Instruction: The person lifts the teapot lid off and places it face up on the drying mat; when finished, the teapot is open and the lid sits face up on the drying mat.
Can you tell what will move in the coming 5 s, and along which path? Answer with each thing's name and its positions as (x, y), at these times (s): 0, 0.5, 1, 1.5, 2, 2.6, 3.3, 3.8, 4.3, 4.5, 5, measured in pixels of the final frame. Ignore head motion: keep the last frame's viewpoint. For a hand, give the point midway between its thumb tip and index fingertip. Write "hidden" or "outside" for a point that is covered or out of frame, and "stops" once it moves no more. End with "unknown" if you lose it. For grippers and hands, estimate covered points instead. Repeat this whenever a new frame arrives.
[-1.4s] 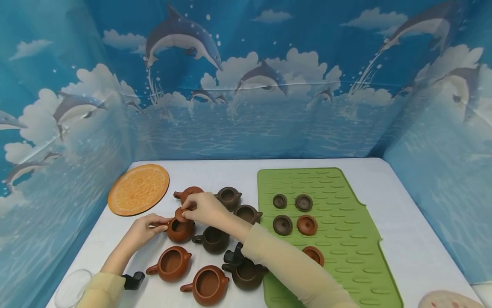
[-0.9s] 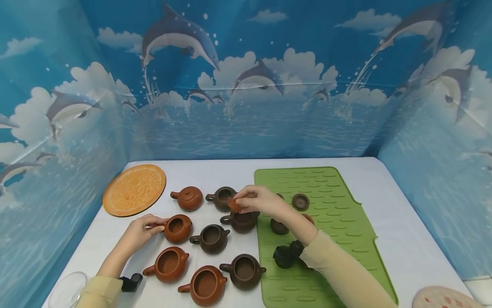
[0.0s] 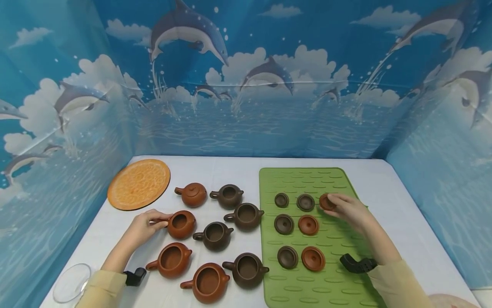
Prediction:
reddish-brown clay teapot lid: (327, 202) (331, 211) stops
reddish-brown clay teapot lid: (193, 190) (193, 190) (193, 190) (193, 190) (193, 190) (193, 190) (193, 192) (194, 186) (233, 180) (268, 184) (328, 207)
left hand: (178, 220) (178, 220) (177, 220) (176, 213) (180, 188) (192, 188) stops
right hand: (334, 194) (339, 205) (339, 205) (331, 190) (264, 173) (204, 183) (199, 191) (204, 185) (244, 178) (278, 181) (335, 200)

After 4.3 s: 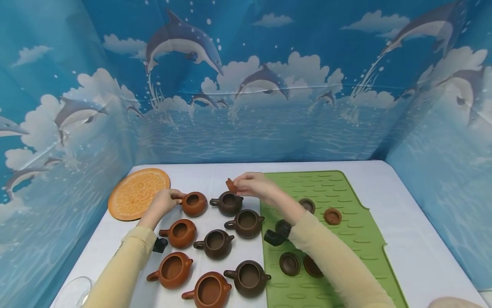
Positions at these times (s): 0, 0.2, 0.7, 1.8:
reddish-brown clay teapot lid: (231, 186) (266, 189) (327, 210) (340, 248)
right hand: (242, 184) (276, 185) (334, 203) (345, 241)

